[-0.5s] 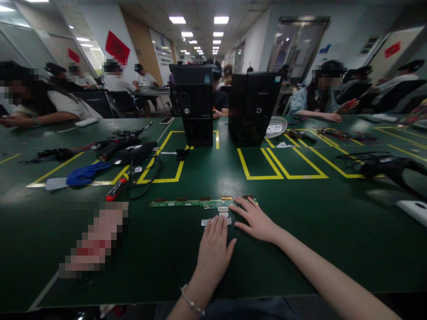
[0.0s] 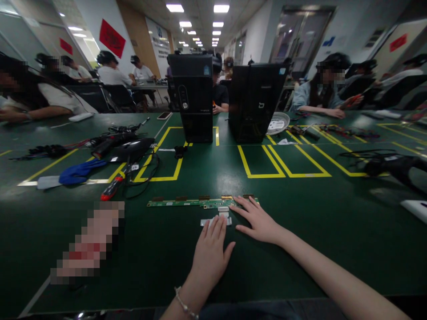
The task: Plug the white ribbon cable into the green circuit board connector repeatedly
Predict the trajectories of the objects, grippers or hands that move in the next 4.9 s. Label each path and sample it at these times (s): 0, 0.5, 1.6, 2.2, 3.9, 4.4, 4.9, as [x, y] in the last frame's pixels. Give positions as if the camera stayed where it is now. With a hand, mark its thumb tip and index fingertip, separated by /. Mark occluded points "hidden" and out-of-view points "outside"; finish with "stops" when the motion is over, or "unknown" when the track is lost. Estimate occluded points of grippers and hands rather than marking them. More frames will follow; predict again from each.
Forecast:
long green circuit board: [204, 203] [204, 203] [204, 203] [204, 203] [369, 204] [409, 232] [409, 232]
white ribbon cable with blue end: [206, 224] [205, 224] [211, 235] [211, 235] [335, 202] [338, 202] [339, 206]
left hand: [232, 240]/[227, 221] [234, 237]/[228, 221] [182, 235]/[181, 220] stops

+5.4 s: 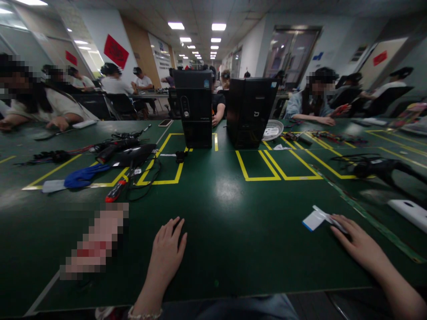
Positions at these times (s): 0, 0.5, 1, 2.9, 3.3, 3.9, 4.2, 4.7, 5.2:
long green circuit board: [360, 211] [360, 211] [360, 211] hidden [323, 206] [258, 210] [222, 217] [214, 218] [215, 216]
white ribbon cable with blue end: [318, 218] [217, 244] [200, 257] [206, 246] stops
left hand: [184, 233]/[183, 220] [184, 234]/[183, 220] [196, 245]/[204, 234] [206, 251]/[214, 241] stops
right hand: [332, 227]/[328, 217] [244, 274]/[230, 240] [227, 271]/[213, 247] unknown

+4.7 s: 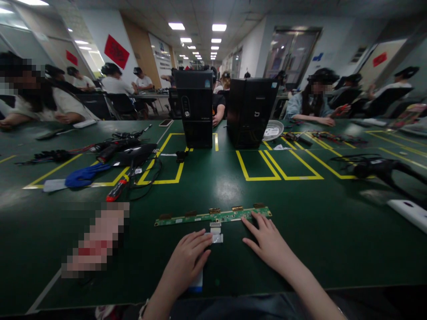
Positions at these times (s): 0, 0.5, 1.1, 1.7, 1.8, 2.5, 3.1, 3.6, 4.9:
long green circuit board: [215, 217] [215, 215] [215, 215] [209, 212] stops
white ribbon cable with blue end: [207, 245] [207, 245] [213, 244] [215, 243] [217, 241] [219, 237] [219, 237] [219, 237] [219, 251]
left hand: [207, 251]/[215, 240] [207, 251]/[215, 240] [215, 256]/[223, 242] [229, 251]/[233, 234] [231, 250]/[235, 233] [237, 245]/[237, 228] [237, 244]/[237, 229] [237, 243]/[237, 229] [232, 241]/[237, 228]
right hand: [245, 237]/[242, 218] [246, 231]/[244, 213] [243, 234]/[239, 217] [241, 224]/[235, 210] [242, 222]/[237, 209] [240, 225]/[235, 210] stops

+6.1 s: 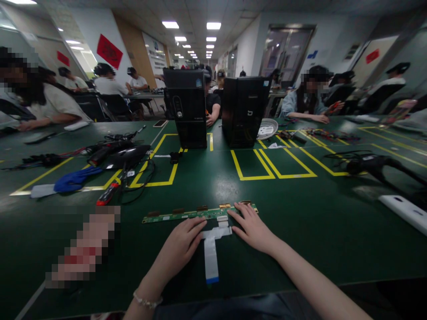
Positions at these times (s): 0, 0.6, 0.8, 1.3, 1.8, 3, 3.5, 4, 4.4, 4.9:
long green circuit board: [202, 214] [202, 214] [202, 214] [216, 213] [269, 200] hidden [327, 190] stops
white ribbon cable with blue end: [211, 248] [211, 248] [211, 248] [217, 248] [265, 223] hidden hidden [327, 201] [330, 207] [309, 215]
left hand: [200, 235]/[208, 223] [189, 244]/[197, 231] stops
right hand: [234, 227]/[228, 211] [235, 230]/[224, 225] [231, 243]/[221, 226] [239, 253]/[230, 229] [286, 236]/[281, 218] unknown

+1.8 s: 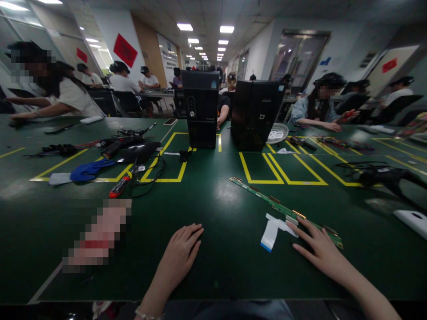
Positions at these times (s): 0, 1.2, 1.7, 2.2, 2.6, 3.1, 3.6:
long green circuit board: [278, 205] hidden [352, 197] stops
white ribbon cable with blue end: [273, 228] hidden hidden [339, 211] [342, 217] [319, 224] [216, 245]

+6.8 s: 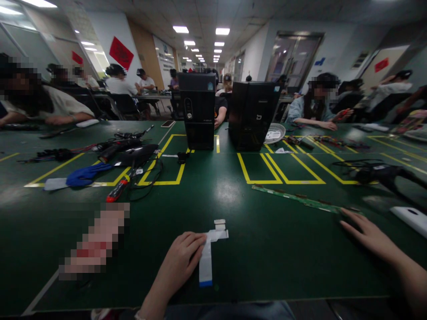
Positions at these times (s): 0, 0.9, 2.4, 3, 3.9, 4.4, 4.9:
long green circuit board: [305, 201] [214, 206] stops
white ribbon cable with blue end: [207, 249] [207, 249] [211, 240] [218, 234] stops
left hand: [201, 247]/[209, 239] [202, 248]/[209, 240] [224, 250]/[229, 234] [235, 242]/[237, 227] stops
right hand: [339, 217]/[337, 208] [248, 226]/[246, 205] [244, 224]/[238, 209] [243, 224]/[236, 211] unknown

